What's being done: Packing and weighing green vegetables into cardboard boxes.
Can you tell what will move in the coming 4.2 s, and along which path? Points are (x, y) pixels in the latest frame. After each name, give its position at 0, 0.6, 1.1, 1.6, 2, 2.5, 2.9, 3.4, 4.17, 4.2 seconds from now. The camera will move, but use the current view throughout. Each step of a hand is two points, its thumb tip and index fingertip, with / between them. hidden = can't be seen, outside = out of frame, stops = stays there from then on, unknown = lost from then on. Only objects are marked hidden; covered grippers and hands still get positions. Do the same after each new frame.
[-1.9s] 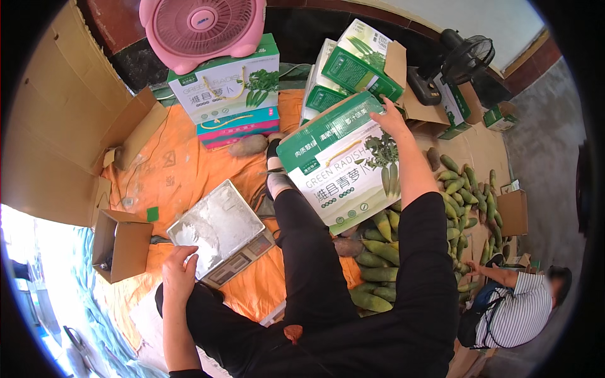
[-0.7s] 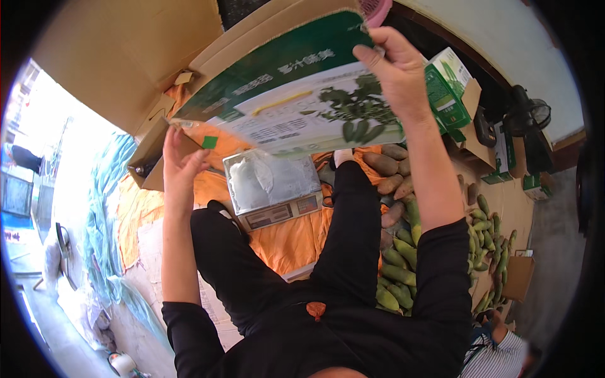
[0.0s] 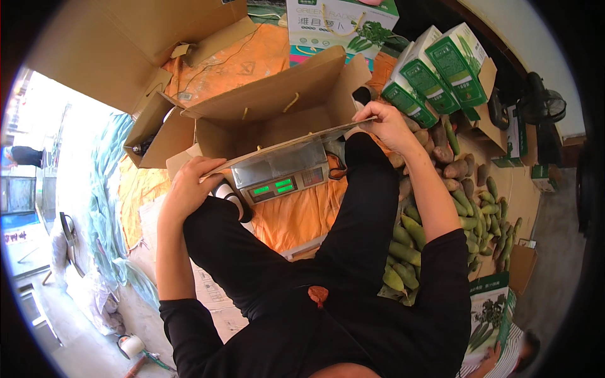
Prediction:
large green and white radish carton: (269, 123) (278, 132) (275, 134) (271, 138) (274, 141) (277, 141) (277, 138) (281, 139) (274, 131) (275, 131)
green radish: hidden hidden (394, 256) (394, 256) (409, 220) (433, 134) (261, 108) (245, 149) hidden hidden
left hand: (219, 176)/(221, 165) (212, 180)/(217, 174) (232, 177)/(216, 128) (234, 179)/(210, 127) (232, 181)/(214, 129) (240, 178)/(217, 128) (242, 176)/(218, 125) (235, 174)/(217, 121) (234, 170)/(215, 120) (236, 169)/(218, 119)
right hand: (359, 126)/(358, 122) (358, 144)/(354, 139) (391, 167)/(392, 161) (372, 246)/(375, 238) (370, 264)/(376, 252) (431, 144)/(449, 113) (268, 131)/(252, 96) (256, 162)/(246, 144) (399, 204)/(401, 198) (399, 217)/(401, 211)

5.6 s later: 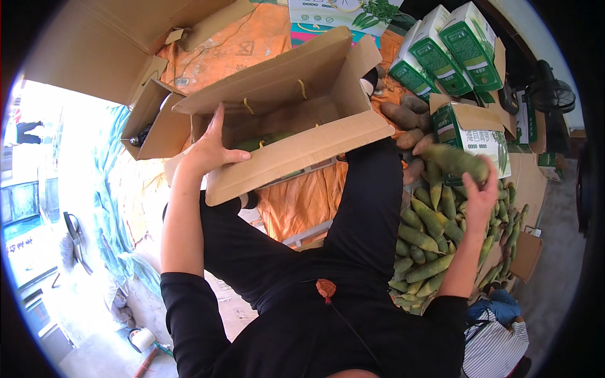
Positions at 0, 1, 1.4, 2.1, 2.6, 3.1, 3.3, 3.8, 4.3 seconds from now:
green radish: (454, 163) (321, 117) stops
green radish: hidden (416, 236) (416, 236) (411, 239) (413, 227) (441, 126) (354, 104) (281, 125) (281, 125)
right hand: (466, 177)/(480, 158) (390, 94)/(388, 84) (419, 214)/(423, 208) (418, 258)/(430, 243) (420, 245)/(433, 229) (460, 165)/(475, 133) (391, 127)/(391, 86) (344, 103)/(341, 81) (404, 221)/(407, 216)

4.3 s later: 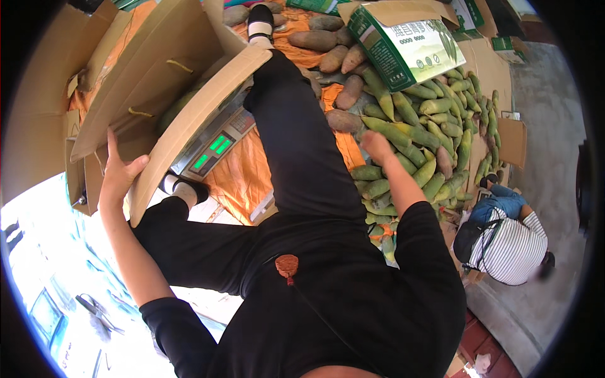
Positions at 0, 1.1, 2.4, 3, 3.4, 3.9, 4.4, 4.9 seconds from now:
large green and white radish carton: (168, 106) (173, 103) (175, 101) stops
green radish: (408, 151) (383, 123) (199, 76) stops
green radish: hidden hidden hidden hidden hidden (387, 170) (346, 11) (221, 77)
right hand: (364, 145)/(366, 138) (390, 128)/(402, 117) (325, 41)/(322, 36) (361, 192)/(359, 181) (371, 191)/(369, 188) (389, 170)/(390, 155) (401, 24)/(407, 0) (252, 23)/(254, 5)

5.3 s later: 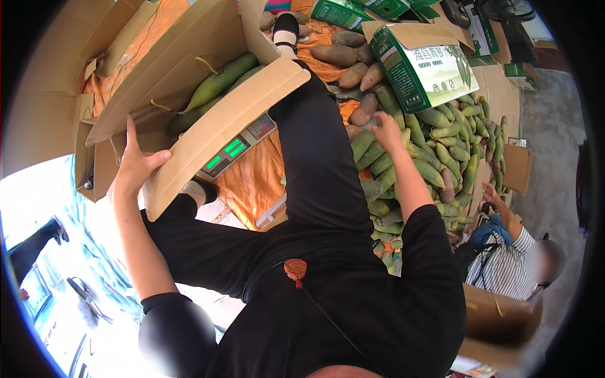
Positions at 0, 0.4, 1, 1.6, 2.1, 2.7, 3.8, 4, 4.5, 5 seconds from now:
large green and white radish carton: (199, 102) (201, 94) (198, 102) (197, 103) (194, 106) (202, 104) (194, 105) (198, 101) (197, 101) (186, 100)
green radish: (361, 146) (366, 142) (284, 181) stops
green radish: hidden hidden hidden outside (155, 115) (179, 126) stops
green radish: hidden (399, 150) (399, 150) (399, 150) (399, 150) (399, 150) (399, 150) (397, 148) (361, 43) (188, 99)
right hand: (369, 124)/(375, 114) (360, 142)/(373, 143) (359, 140)/(375, 138) (389, 2)/outside (171, 127)/(153, 105) (283, 41)/(274, 23) (368, 190)/(367, 171) (383, 171)/(389, 154) (382, 79)/(382, 34) (203, 82)/(196, 58)

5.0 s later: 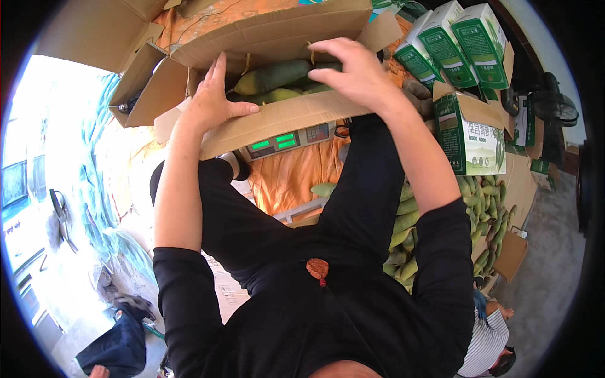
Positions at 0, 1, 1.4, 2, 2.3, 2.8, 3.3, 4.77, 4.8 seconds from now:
large green and white radish carton: (279, 77) (284, 78) (284, 78) (282, 74) (284, 74) (282, 77) (278, 75) (264, 70) (259, 69)
left hand: (252, 114)/(217, 57) (237, 93)/(213, 55) (216, 78)/(196, 55) (161, 105)/(157, 105) (206, 85)/(187, 89) (198, 105)/(189, 116) (150, 94)/(173, 86) (183, 100)/(181, 100) (179, 100)/(179, 98)
right hand: (316, 71)/(316, 47) (386, 196)/(386, 193) (398, 172)/(398, 167) (372, 68)/(379, 72) (362, 68)/(378, 75) (365, 69)/(372, 67) (365, 71)/(369, 65) (358, 59)/(363, 56) (354, 54)/(360, 50)

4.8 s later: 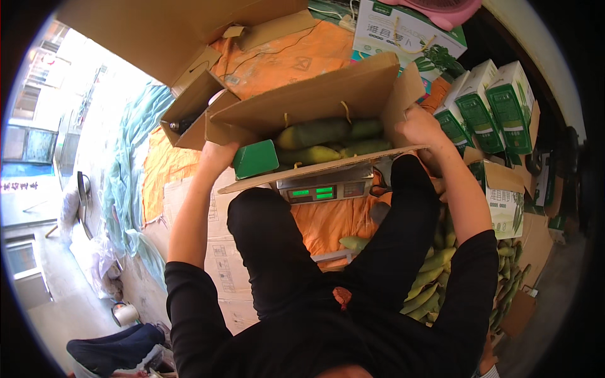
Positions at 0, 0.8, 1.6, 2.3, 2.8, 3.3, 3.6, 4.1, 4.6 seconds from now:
large green and white radish carton: (315, 129) (195, 257) (244, 312) (225, 300) hidden hidden hidden hidden hidden
small green and white radish carton: (496, 198) (496, 198) (496, 198) (496, 198) (496, 198) (495, 204) (493, 206) (483, 226) (495, 184)
left hand: (236, 140)/(235, 137) (168, 297)/(163, 294) (210, 347)/(215, 344) (224, 244)/(218, 227) (245, 289)/(241, 278) (236, 236)/(234, 233) (227, 201)/(227, 196) (277, 188)/(284, 180) (341, 224)/(355, 209)
right hand: (398, 125)/(403, 120) (225, 220)/(232, 213) (228, 268)/(231, 256) (361, 159)/(363, 153) (463, 188)/(465, 186) (474, 172)/(476, 162) (474, 187)/(474, 184) (480, 259)/(479, 254) (551, 197)/(548, 194)

